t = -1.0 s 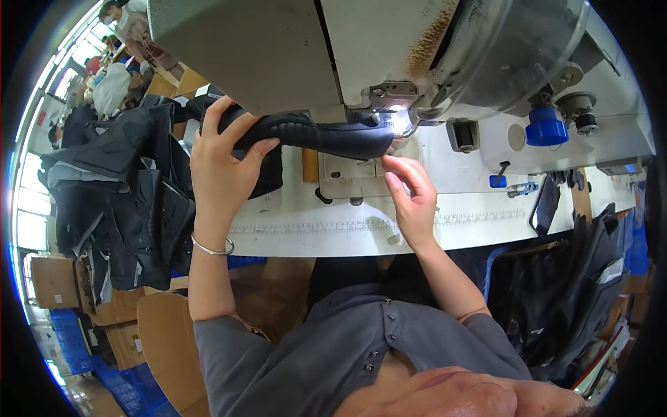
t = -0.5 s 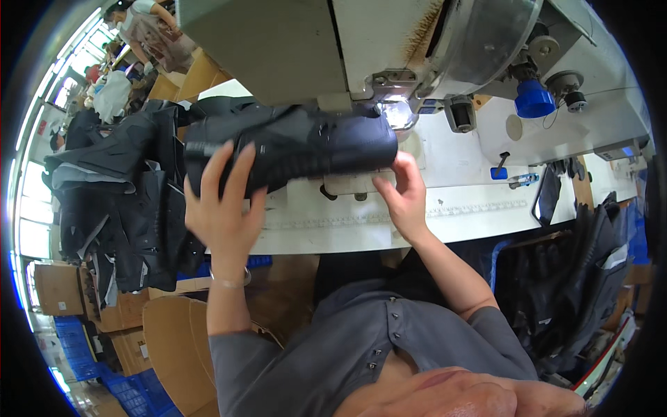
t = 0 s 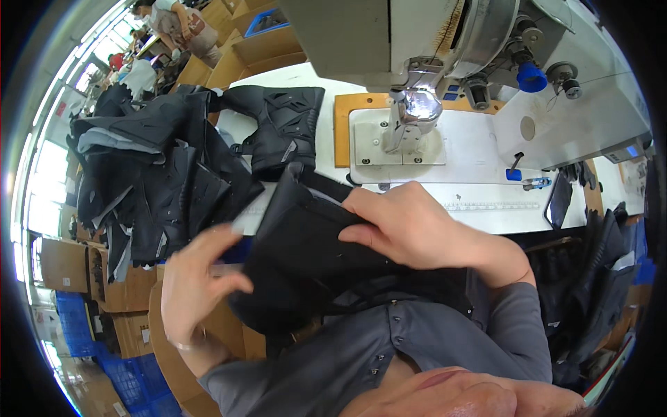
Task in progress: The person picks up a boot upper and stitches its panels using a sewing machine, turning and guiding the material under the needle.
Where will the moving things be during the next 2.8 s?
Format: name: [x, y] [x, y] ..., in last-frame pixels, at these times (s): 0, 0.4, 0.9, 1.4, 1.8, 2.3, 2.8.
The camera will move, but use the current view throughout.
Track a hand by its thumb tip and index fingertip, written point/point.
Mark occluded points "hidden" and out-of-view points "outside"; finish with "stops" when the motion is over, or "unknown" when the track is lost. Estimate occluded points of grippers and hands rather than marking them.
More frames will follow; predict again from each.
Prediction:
black boot upper with straps: [307, 250] [339, 212] [345, 161] [335, 147] [339, 147] [341, 146] [344, 136]
left hand: [254, 289]/[236, 231] [353, 121]/[357, 137] [317, 91]/[327, 73] [282, 169]/[306, 139] [282, 172]/[313, 142] [277, 168]/[308, 136] [270, 150]/[309, 111]
right hand: [352, 241]/[361, 218] [391, 176]/[397, 172] [416, 139]/[414, 146] [415, 134]/[412, 140] [421, 138]/[419, 141] [407, 193]/[401, 196] [407, 172]/[399, 183]

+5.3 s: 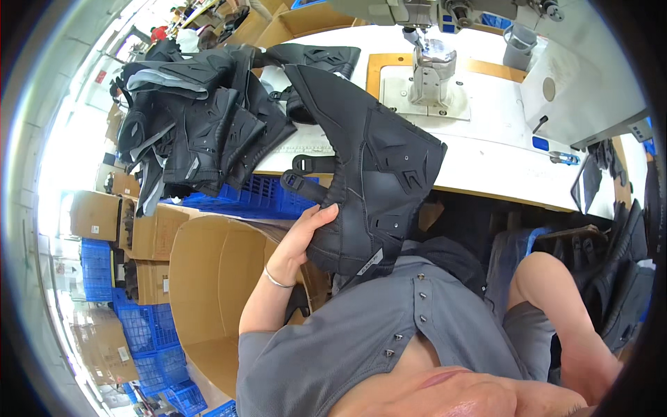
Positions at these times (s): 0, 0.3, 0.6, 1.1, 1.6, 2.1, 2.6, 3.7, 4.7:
black boot upper with straps: [367, 167] [362, 165] [356, 163] [259, 214] [282, 290] [282, 290] [282, 290] hidden hidden
black boot upper with straps: [318, 60] [318, 60] [318, 60] [318, 60] [318, 60] [309, 70] [314, 81] [424, 176] [451, 147]
left hand: [335, 206]/[348, 208] [342, 202]/[354, 204] [343, 209]/[357, 210] [256, 292]/[273, 268] [330, 209]/[333, 204] [313, 91]/[317, 91] [312, 138]/[314, 128] [418, 141]/[433, 133] [410, 156]/[420, 153]

